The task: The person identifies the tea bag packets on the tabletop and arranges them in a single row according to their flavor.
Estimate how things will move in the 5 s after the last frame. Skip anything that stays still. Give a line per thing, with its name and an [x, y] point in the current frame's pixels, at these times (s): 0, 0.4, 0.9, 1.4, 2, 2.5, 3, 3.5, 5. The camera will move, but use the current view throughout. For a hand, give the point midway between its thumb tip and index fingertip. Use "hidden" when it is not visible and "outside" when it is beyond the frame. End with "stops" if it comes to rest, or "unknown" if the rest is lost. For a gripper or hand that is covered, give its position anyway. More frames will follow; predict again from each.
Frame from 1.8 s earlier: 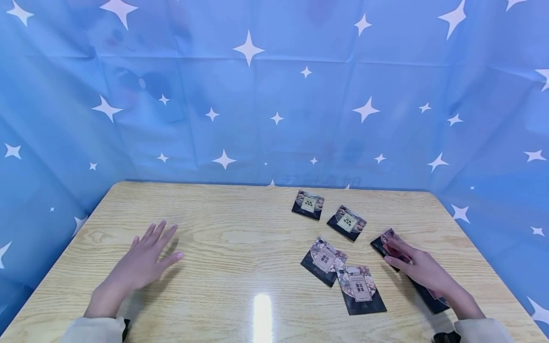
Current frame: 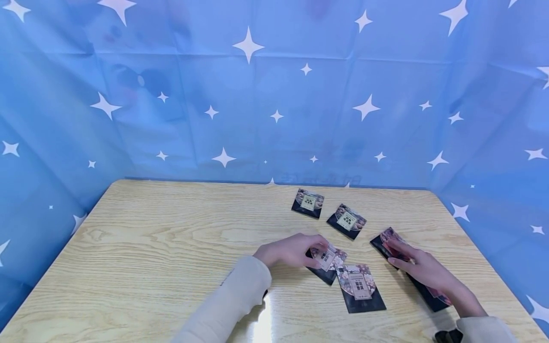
pale pink and black tea packet: [323, 260] [324, 260] [325, 260] [312, 254] [270, 242] [237, 238] [203, 236] [180, 239] [178, 241]
left hand: [333, 256] [341, 263] [339, 265] [325, 257] [282, 242] [248, 236] [215, 234] [192, 238] [189, 238]

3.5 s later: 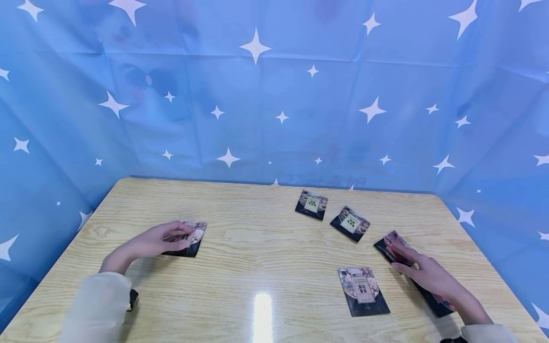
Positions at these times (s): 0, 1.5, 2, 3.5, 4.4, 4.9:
pale pink and black tea packet: [364, 291] [364, 291] [364, 291] [361, 289] [339, 264] [317, 252]
right hand: [398, 252] [399, 251] [403, 249] [374, 290] [345, 263] [323, 252]

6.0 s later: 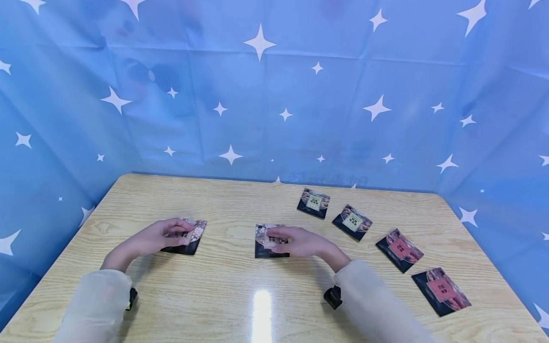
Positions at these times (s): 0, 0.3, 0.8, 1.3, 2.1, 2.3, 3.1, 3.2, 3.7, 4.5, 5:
pale pink and black tea packet: [272, 241] [259, 240] [238, 239] [229, 239] [223, 240] stops
right hand: [276, 240] [263, 239] [242, 238] [231, 239] [225, 239] [229, 235] [295, 204] [305, 201] [319, 203] [318, 207] [314, 213]

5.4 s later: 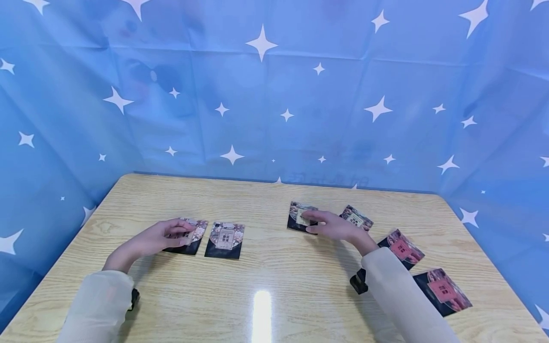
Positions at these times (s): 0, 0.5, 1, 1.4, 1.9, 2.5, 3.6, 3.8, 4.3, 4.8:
green and black tea packet: [303, 217] [292, 227] [282, 235] [273, 241] [266, 242] stops
right hand: [311, 221] [301, 231] [291, 239] [282, 246] [275, 249] [273, 250] [325, 220] [345, 215] [362, 217] [361, 219]

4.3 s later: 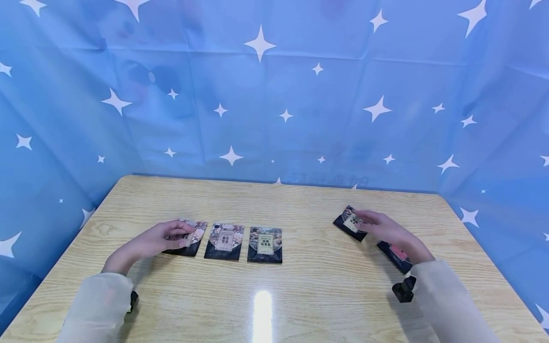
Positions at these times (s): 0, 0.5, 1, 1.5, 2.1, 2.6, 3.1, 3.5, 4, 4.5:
green and black tea packet: [353, 223] [353, 224] [344, 228] [330, 236] [311, 245] [307, 246] stops
right hand: [362, 217] [361, 220] [353, 224] [339, 233] [320, 243] [315, 245] unknown

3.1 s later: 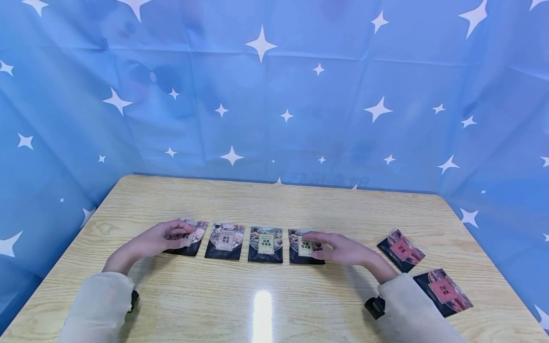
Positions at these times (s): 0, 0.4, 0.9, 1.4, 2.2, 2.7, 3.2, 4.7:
red and black tea packet: [401, 251] [401, 251] [401, 251] [401, 251] [400, 251] [401, 251] [400, 251] [352, 250]

